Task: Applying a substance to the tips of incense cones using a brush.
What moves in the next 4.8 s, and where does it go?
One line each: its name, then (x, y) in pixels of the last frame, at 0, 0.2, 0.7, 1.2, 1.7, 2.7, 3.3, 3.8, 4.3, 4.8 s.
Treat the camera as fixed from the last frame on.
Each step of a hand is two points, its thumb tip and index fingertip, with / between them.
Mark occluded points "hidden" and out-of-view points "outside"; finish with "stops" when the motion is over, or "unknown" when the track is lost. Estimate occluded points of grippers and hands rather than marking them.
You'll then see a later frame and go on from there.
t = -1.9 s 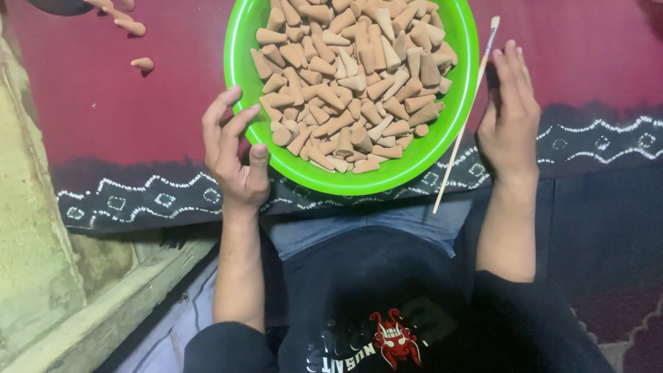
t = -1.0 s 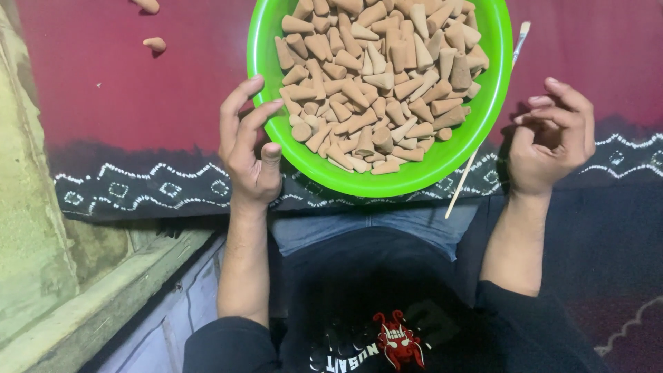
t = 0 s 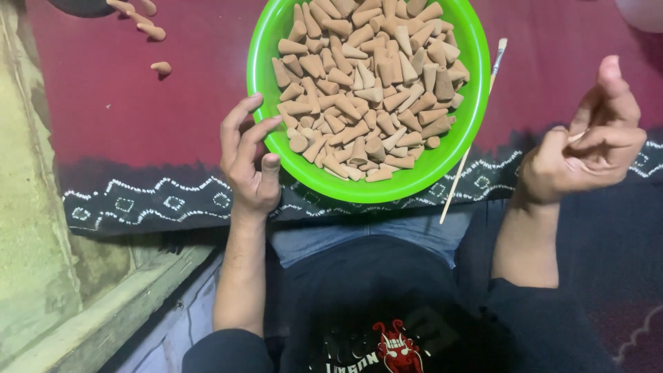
pale incense cone: hidden hidden hidden hidden hidden (405, 77) (354, 38) (345, 24) (336, 18) hidden
left hand: (269, 158)/(279, 119) (311, 143)/(306, 136) (407, 10)/outside (392, 19)/(424, 9) (437, 81)/(438, 9) (423, 87)/(413, 53) (374, 31)/(370, 26) (360, 19)/(363, 8) (350, 9)/(357, 1) (354, 6)/(358, 2)
right hand: (569, 128)/(584, 149) (520, 147)/(526, 164) (396, 70)/outside (375, 52)/outside outside unknown

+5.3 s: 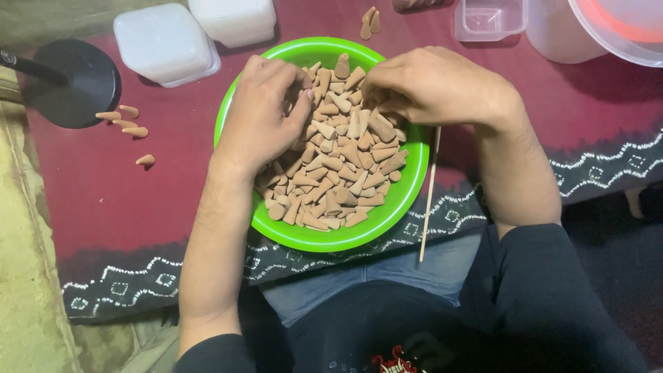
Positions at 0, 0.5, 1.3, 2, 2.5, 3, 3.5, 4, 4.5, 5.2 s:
tan incense cone: hidden hidden (336, 108) (330, 95) (313, 82) (308, 76) hidden hidden hidden hidden
left hand: (307, 93)/(306, 94) (313, 97)/(310, 95) (340, 113)/(347, 99) (329, 103)/(340, 75) (313, 85)/(310, 88) (307, 80)/(314, 74) (319, 86)/(313, 85) (323, 89)/(312, 90) (316, 89)/(314, 76) (312, 82)/(303, 82)
right hand: (379, 111)/(374, 99) (389, 104)/(380, 97) (352, 103)/(349, 94) (374, 74)/(364, 62) (374, 98)/(350, 63) (362, 96)/(360, 83) (364, 101)/(372, 89) (354, 159)/(350, 141) (360, 109)/(352, 91) (360, 80)/(358, 67)

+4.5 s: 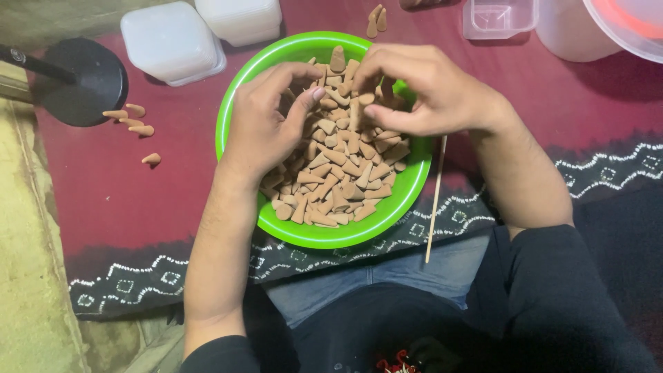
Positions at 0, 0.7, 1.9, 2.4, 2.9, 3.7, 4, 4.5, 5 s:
left hand: (320, 90)/(318, 77) (316, 83)/(308, 82) (309, 76)/(301, 78) (304, 72)/(296, 74) (303, 78)/(294, 80) (313, 91)/(306, 94) (314, 91)/(309, 95) (310, 92)/(312, 83) (304, 87)/(311, 75)
right hand: (365, 110)/(357, 92) (365, 81)/(363, 68) (352, 104)/(339, 79) (349, 74)/(334, 62) (355, 63)/(341, 52) (371, 89)/(359, 82) (366, 91)/(367, 88) (352, 78)/(349, 58) (350, 74)/(350, 64)

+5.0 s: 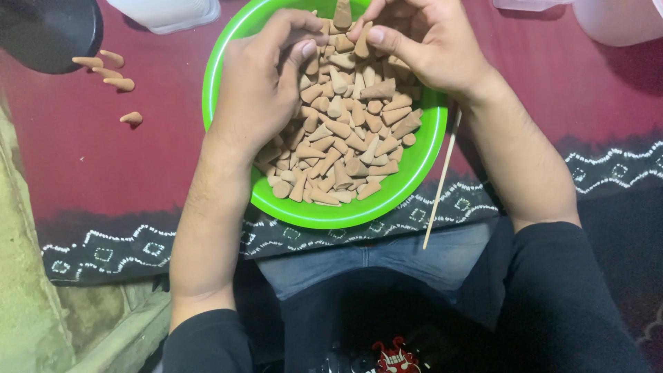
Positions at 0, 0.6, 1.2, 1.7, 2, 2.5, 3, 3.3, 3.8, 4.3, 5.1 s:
tan incense cone: (363, 41) (360, 43) (360, 44) (347, 74) (342, 62) hidden hidden hidden hidden hidden hidden
left hand: (310, 43)/(320, 28) (325, 54)/(323, 54) (332, 57)/(333, 33) (353, 88)/(352, 65) (344, 71)/(351, 44) (326, 44)/(314, 51) (313, 34)/(314, 30) (316, 36)/(314, 29) (317, 36)/(317, 30) (314, 32)/(314, 23) (342, 60)/(337, 42)
right hand: (365, 32)/(367, 19) (372, 24)/(372, 19) (370, 27)/(375, 24) (360, 67)/(360, 58) (384, 21)/(380, 20) (428, 11)/(430, 25) (376, 86)/(375, 47) (361, 98)/(354, 54) (355, 65)/(346, 42) (368, 32)/(367, 5) (367, 42)/(353, 16)

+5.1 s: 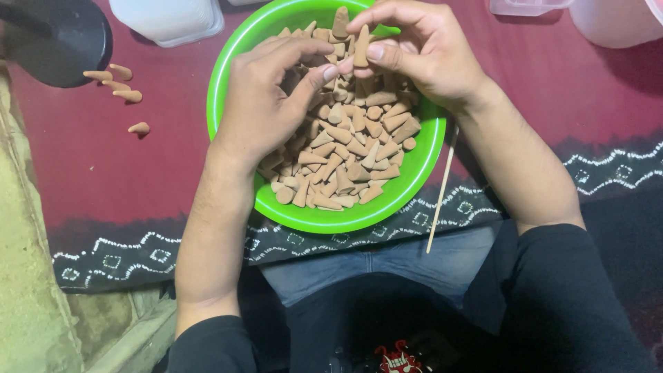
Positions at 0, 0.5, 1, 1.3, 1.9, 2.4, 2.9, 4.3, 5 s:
long wooden paintbrush: (450, 160) (450, 160) (450, 160) (452, 161) (460, 135) (449, 108) (432, 65) (492, 114) (443, 122)
tan incense cone: (362, 48) (346, 64) (337, 58) (338, 56) (337, 56) (335, 54) (324, 52) (294, 37) (297, 48)
left hand: (338, 69)/(333, 52) (339, 75)/(345, 54) (330, 66)/(332, 53) (331, 65)/(334, 53) (328, 65)/(331, 52) (326, 61)/(330, 50) (312, 53)/(320, 30) (291, 39)/(295, 13) (292, 42)/(302, 15)
right hand: (363, 52)/(349, 27) (358, 70)/(367, 55) (462, 31)/(470, 27) (473, 72)/(477, 54) (476, 19)/(474, 31) unknown

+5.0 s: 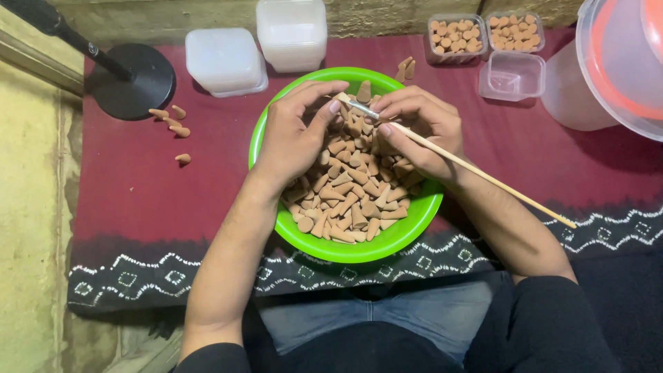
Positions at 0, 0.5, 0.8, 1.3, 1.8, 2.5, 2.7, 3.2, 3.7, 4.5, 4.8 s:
long wooden paintbrush: (454, 159) (453, 158) (450, 156) (458, 144) (486, 140) (497, 130) (497, 121) (498, 139) (503, 118) (503, 118) (502, 139)
left hand: (337, 99)/(347, 81) (330, 99)/(347, 77) (333, 109)/(340, 72) (338, 103)/(335, 87) (335, 103)/(345, 81) (341, 108)/(351, 88) (341, 106)/(351, 88) (340, 109)/(351, 88) (341, 110)/(351, 88) (347, 111)/(350, 93) (341, 110)/(353, 92)
right hand: (380, 123)/(381, 115) (378, 126)/(383, 119) (381, 127)/(384, 115) (387, 124)/(381, 103) (401, 121)/(382, 105) (402, 120)/(379, 112) (400, 120)/(379, 115) (408, 123)/(386, 112) (413, 125)/(393, 119) (420, 123)/(396, 119) (405, 126)/(385, 120)

